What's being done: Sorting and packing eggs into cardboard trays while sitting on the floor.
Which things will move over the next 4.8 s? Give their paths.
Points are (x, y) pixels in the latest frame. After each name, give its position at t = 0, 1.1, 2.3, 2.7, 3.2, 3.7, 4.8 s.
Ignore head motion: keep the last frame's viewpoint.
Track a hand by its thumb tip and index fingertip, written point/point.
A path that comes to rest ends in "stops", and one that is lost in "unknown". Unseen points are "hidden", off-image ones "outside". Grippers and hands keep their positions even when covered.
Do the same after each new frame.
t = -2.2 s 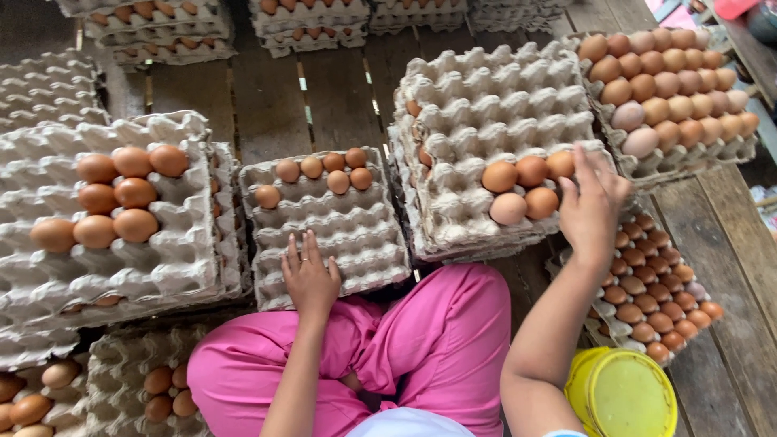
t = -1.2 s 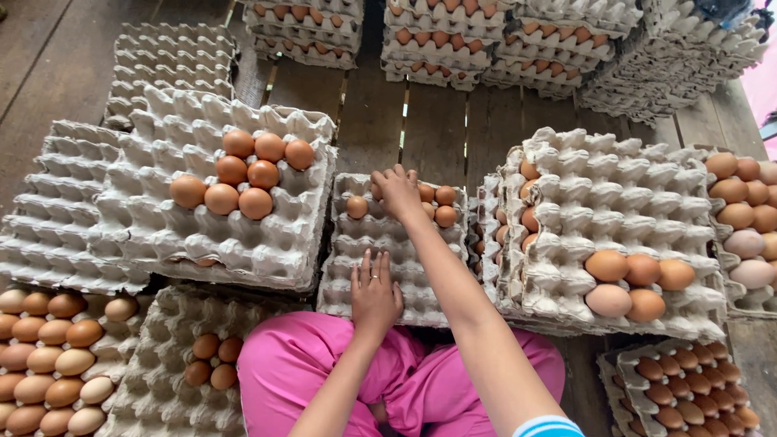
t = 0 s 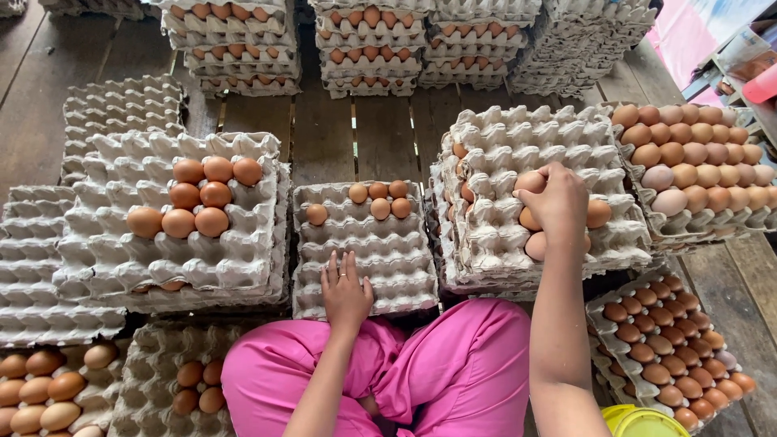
brown egg: (401, 208) (402, 204) (341, 250) (302, 259) (212, 212) (253, 187) (249, 198)
cream-colored egg: (380, 209) (380, 209) (380, 209) (380, 209) (380, 209) (380, 209) (386, 227)
left hand: (365, 281)/(352, 254) (365, 278)/(352, 251) (365, 275)/(323, 246) (306, 277)/(284, 253) (243, 212)/(218, 192) (254, 203)/(246, 176) (336, 216)/(322, 201)
right hand: (519, 196)/(540, 180) (398, 216)/(406, 197) (354, 239)/(346, 236) (333, 248)/(332, 248) (384, 256)/(382, 256) (391, 232)/(391, 230) (380, 236)/(388, 212)

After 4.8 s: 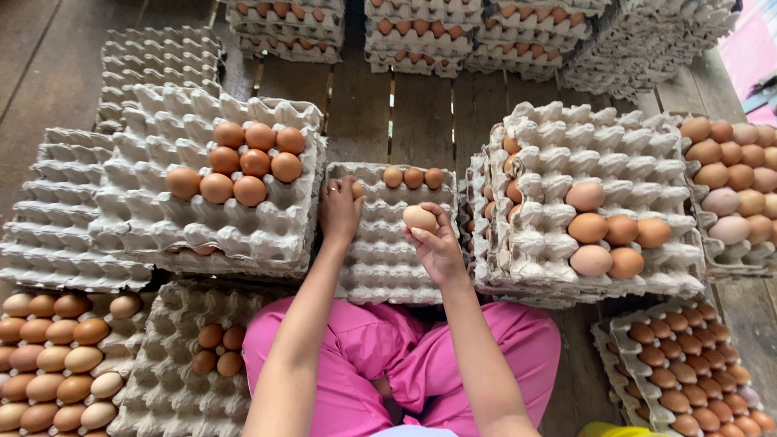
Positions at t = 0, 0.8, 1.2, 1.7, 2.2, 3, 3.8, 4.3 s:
cream-colored egg: (420, 220) (444, 283) (453, 319) (473, 353) (474, 331) (444, 343) (366, 324) (237, 304)
light tan egg: (353, 189) (367, 277) (383, 317) (402, 359) (404, 397) (406, 387) (344, 370) (226, 350)
left hand: (366, 200)/(354, 183) (343, 270)/(373, 245) (415, 324)/(394, 287) (386, 322)/(400, 330) (394, 355)/(406, 360) (452, 378)/(436, 335) (389, 346)/(350, 307) (249, 321)/(215, 293)
right hand: (413, 229)/(425, 205) (456, 297)/(451, 248) (474, 338)/(450, 281) (494, 379)/(477, 320) (507, 349)/(476, 315) (486, 332)/(451, 324) (417, 307)/(399, 296) (341, 279)/(361, 252)

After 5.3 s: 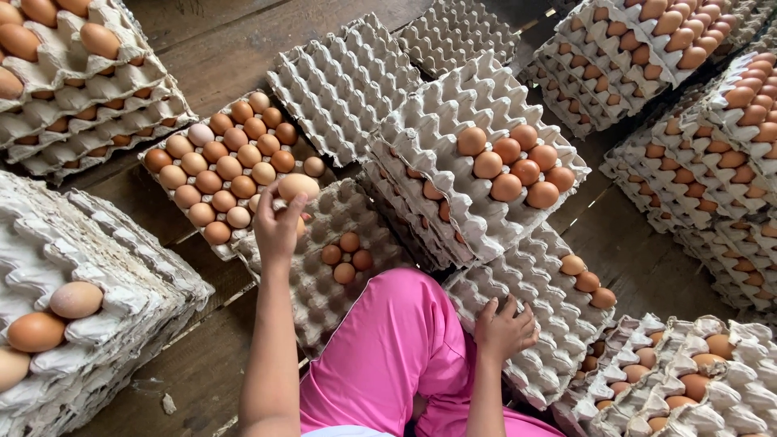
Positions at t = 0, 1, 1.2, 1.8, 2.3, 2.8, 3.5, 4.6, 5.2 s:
cream-colored egg: (297, 188) (277, 189) stops
light tan egg: (295, 223) (295, 183) (356, 194) (516, 269) (495, 244) (304, 174) (306, 182) stops
brown egg: (588, 282) (588, 282) (588, 282) (588, 282) (588, 282) (588, 282) (588, 282) (598, 274) (679, 338)
left hand: (302, 194)/(287, 183) (263, 166)/(289, 159) (334, 196)/(352, 165) (506, 239)/(545, 258) (489, 246)/(494, 216) (316, 178)/(296, 167) (344, 200)/(332, 183) (513, 336)/(532, 310) (511, 335)/(531, 309)
right hand: (493, 301)/(509, 298) (492, 300)/(508, 297) (491, 299)/(508, 295) (488, 292)/(506, 290) (490, 292)/(509, 288) (495, 296)/(511, 293) (491, 295)/(508, 291) (581, 283)/(603, 269) (709, 334)/(696, 331)

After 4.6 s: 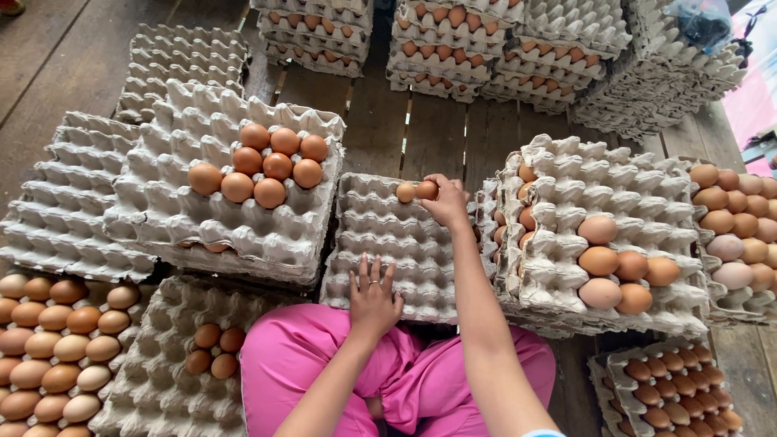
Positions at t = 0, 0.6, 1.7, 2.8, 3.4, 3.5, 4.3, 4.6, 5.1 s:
brown egg: (426, 189) (475, 215) (600, 203) stops
brown egg: (440, 200) (440, 200) (448, 197) hidden (399, 260) (392, 272) (486, 311) (630, 304) (627, 228)
yellowish tan egg: (406, 192) (406, 192) (406, 192) (402, 193) (378, 237) (364, 250) (343, 290) stops
left hand: (396, 295)/(392, 264) (394, 297)/(390, 265) (396, 296)/(392, 264) (394, 300)/(390, 269) (379, 275)/(358, 249) (379, 272)/(350, 241) (334, 280)/(339, 273) (331, 277)/(337, 270) (332, 273)/(339, 266)
right hand: (420, 206)/(427, 183) (488, 196)/(479, 201) (443, 192)/(446, 173) (393, 199)/(408, 190) (392, 228)/(383, 229) (378, 239)/(367, 235) (501, 327)/(490, 291) (639, 323)/(661, 282) (618, 239)/(638, 225)

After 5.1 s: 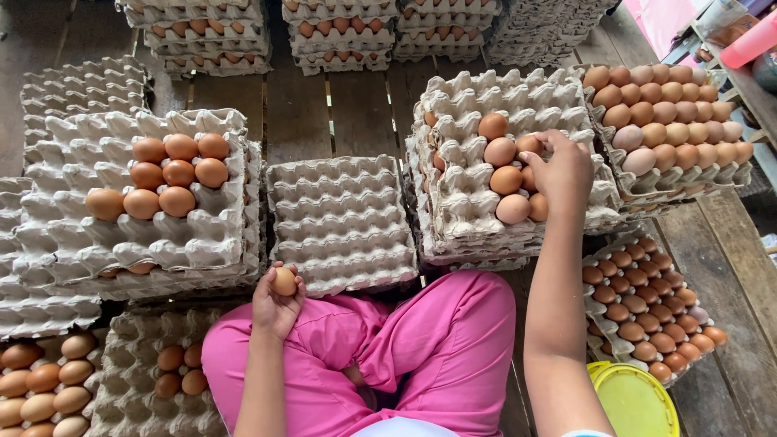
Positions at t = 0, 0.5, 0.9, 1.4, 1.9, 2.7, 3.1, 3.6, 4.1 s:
yellowish tan egg: (283, 282) (289, 282) (299, 274) (305, 277) (307, 278) (282, 249) (221, 206) (223, 197) (223, 197)
gray cardboard egg tray: (341, 225) (341, 225) (341, 225) (341, 225) (341, 225) (341, 225) (341, 225) (341, 225) (349, 209)
left hand: (271, 270)/(278, 262) (273, 273)/(282, 264) (286, 266)/(293, 257) (291, 270)/(297, 262) (295, 270)/(299, 262) (301, 262)/(272, 241) (235, 218)/(204, 197) (242, 233)/(217, 214) (290, 284)/(273, 264)
right hand: (524, 159)/(537, 141) (511, 161)/(511, 151) (334, 256)/(345, 233) (338, 273)/(350, 241) (338, 273)/(350, 241) (331, 275)/(344, 244) (332, 274)/(344, 244) (333, 272)/(346, 240) (337, 270)/(355, 231)

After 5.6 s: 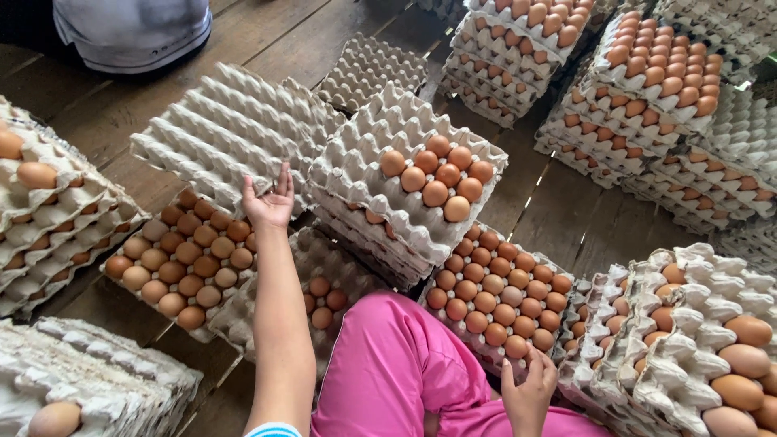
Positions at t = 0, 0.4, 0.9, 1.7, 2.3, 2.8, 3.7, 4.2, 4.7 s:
gray cardboard egg tray: (225, 140) (248, 162) (247, 126) (278, 136) stops
light brown egg: (484, 301) (484, 301) (484, 301) (484, 301) (489, 303) (499, 298) outside outside outside
left hand: (247, 178)/(264, 173) (259, 204)/(274, 214) (265, 185)/(276, 185) (391, 270)/(374, 258) (469, 307)/(445, 277) (453, 285)/(435, 272) (451, 282)/(433, 270) (456, 283)/(438, 271) (457, 283)/(443, 270)
right hand: (507, 365)/(529, 346) (493, 353)/(513, 334) (490, 357)/(509, 338) (493, 359)/(510, 339) (491, 305)/(502, 293) (489, 298)/(508, 287) outside (769, 348)/outside outside

